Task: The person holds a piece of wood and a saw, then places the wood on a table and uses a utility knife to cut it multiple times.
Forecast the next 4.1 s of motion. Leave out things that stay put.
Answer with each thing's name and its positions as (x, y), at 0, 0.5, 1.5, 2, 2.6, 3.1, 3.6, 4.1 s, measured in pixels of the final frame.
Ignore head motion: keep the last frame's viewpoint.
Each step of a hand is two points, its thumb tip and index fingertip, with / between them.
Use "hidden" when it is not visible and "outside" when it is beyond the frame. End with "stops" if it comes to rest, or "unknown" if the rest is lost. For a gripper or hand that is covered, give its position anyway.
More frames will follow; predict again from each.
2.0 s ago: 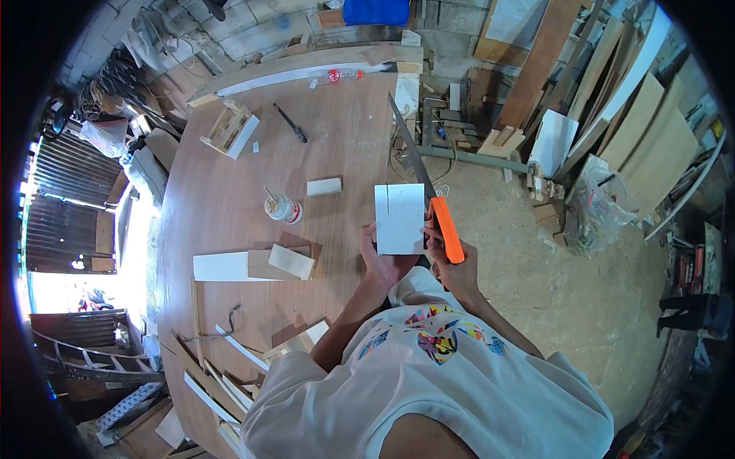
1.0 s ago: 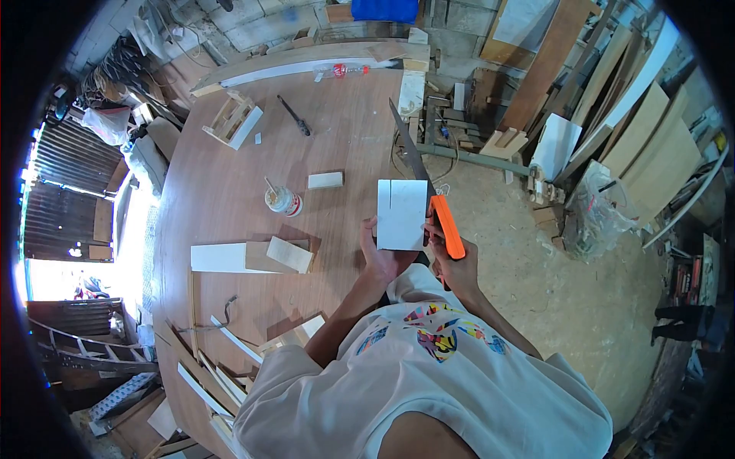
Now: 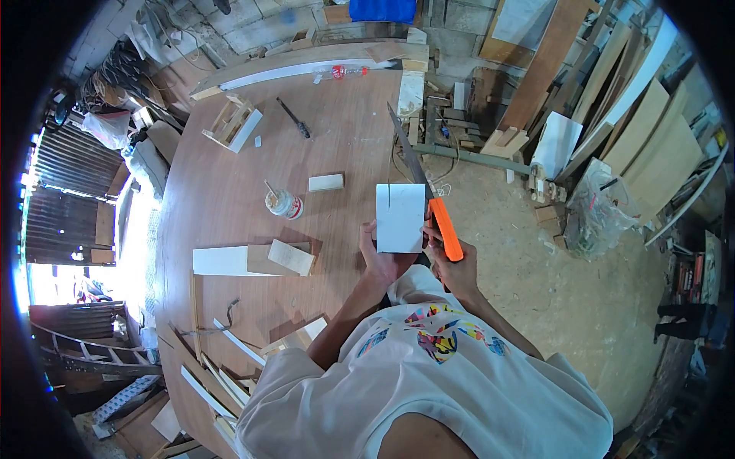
hand saw with orange and black handle: (436, 205) (440, 206) (400, 244) (399, 240) (399, 238) (396, 238) (398, 241) (394, 245)
white-faced wood block with a saw cut: (400, 218) (378, 204) (357, 162) (359, 157) (359, 156) (357, 158) stops
left hand: (374, 220)/(412, 204) (356, 203)/(392, 193) (331, 177)/(365, 141) (332, 172)/(367, 136) (334, 171)/(367, 136) (333, 173)/(367, 139) stops
right hand: (431, 244)/(425, 231) (434, 251)/(434, 253) (412, 298)/(414, 296) (410, 292)/(416, 294) (410, 289)/(417, 291) (409, 292)/(408, 287) (409, 292)/(414, 293) (408, 296)/(415, 299)

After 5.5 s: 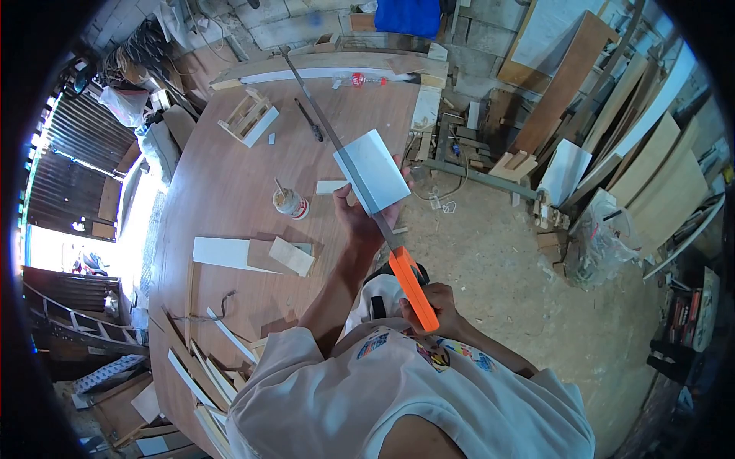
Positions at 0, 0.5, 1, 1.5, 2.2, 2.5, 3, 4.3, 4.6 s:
hand saw with orange and black handle: (399, 256) (398, 255) (399, 257) (400, 267) (382, 315) (369, 345) (425, 354) (420, 345) (419, 344)
white-faced wood block with a saw cut: (373, 172) (374, 173) (374, 174) (376, 182) (348, 216) (320, 236) (358, 310) (381, 351) (380, 349)
right hand: (405, 313)/(410, 310) (405, 310)/(407, 306) (406, 311)/(406, 306) (404, 316)/(413, 320) (384, 368)/(389, 365) (374, 390)/(380, 392) (402, 397)/(404, 383) (397, 376)/(397, 364) (397, 375)/(396, 365)

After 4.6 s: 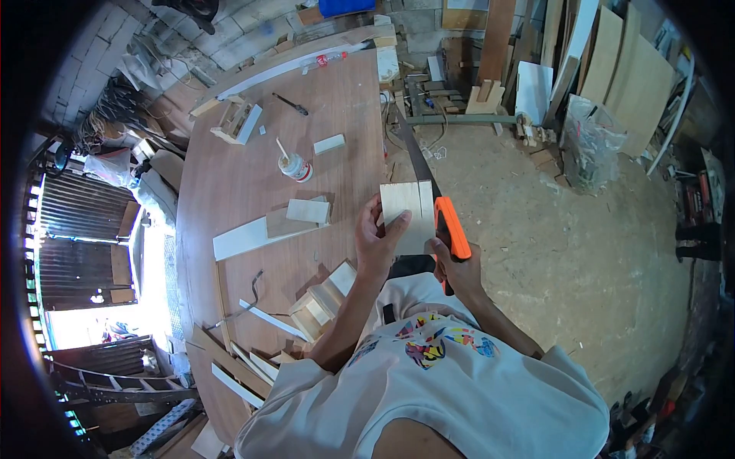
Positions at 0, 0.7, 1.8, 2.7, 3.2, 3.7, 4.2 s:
hand saw with orange and black handle: (442, 204) (434, 215) (423, 220) (396, 211) (401, 204) (393, 190) (393, 217)
white-faced wood block with a saw cut: (408, 215) (386, 216) (384, 216) (392, 219) (391, 222) (392, 222) (396, 216)
left hand: (407, 214)/(389, 194) (384, 213)/(373, 203) (378, 199)/(377, 192) (383, 200)/(378, 191) (387, 198)/(384, 192) stops
right hand: (434, 242)/(430, 240) (426, 238)/(424, 235) (412, 243)/(422, 233) (389, 260)/(394, 243) (388, 243)/(396, 230) (380, 215)/(388, 206) (381, 247)/(385, 243)

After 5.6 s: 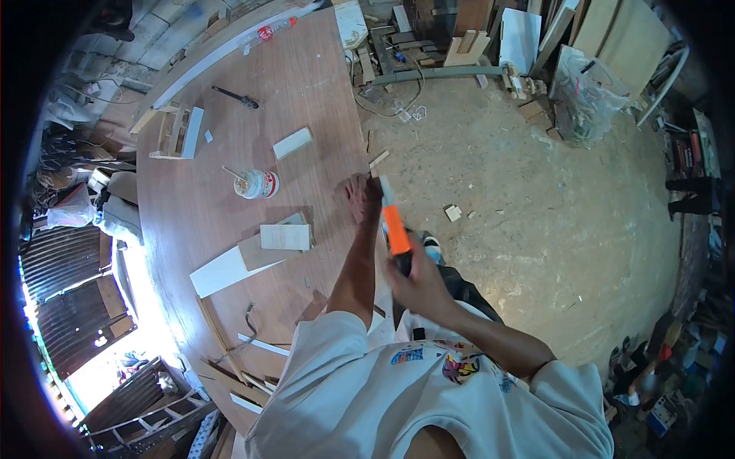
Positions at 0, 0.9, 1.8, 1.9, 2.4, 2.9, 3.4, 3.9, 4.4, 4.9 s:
hand saw with orange and black handle: (393, 221) (387, 224) (385, 211) (381, 211) (380, 208) (401, 258) (392, 234) (382, 208) (377, 214) (386, 224)
white-faced wood block with a saw cut: (385, 193) (380, 190) (380, 182) (372, 193) (370, 237) stops
left hand: (369, 181)/(365, 176) (367, 179)/(364, 176) (364, 175)/(361, 172) (353, 173)/(350, 174) (342, 187)/(345, 171) (402, 272)/(405, 241) (452, 277)/(443, 247) (606, 438)/(584, 431) outside/(621, 447) outside/(583, 457)
right hand: (392, 258)/(399, 246) (386, 262)/(389, 247) (380, 243)/(383, 237) (377, 239)/(381, 234) (372, 236)/(373, 225) (371, 228)/(367, 217) (369, 226)/(369, 213) (379, 226)/(380, 218) (373, 233)/(373, 225) (381, 247)/(385, 239)

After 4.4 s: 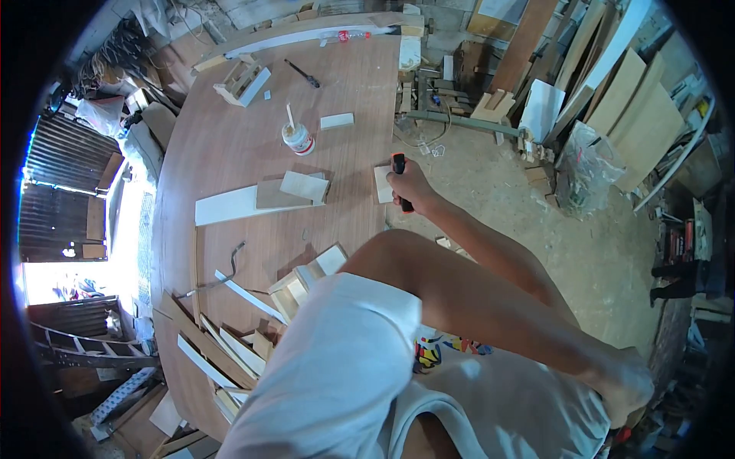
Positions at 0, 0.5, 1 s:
hand saw with orange and black handle: (397, 164) (402, 171) (406, 181)
left hand: (616, 413)/(614, 399) (571, 389)/(578, 372) (373, 182)/(378, 190)
right hand: (389, 178)/(392, 172) (393, 188)/(398, 183) (393, 199)/(400, 196)

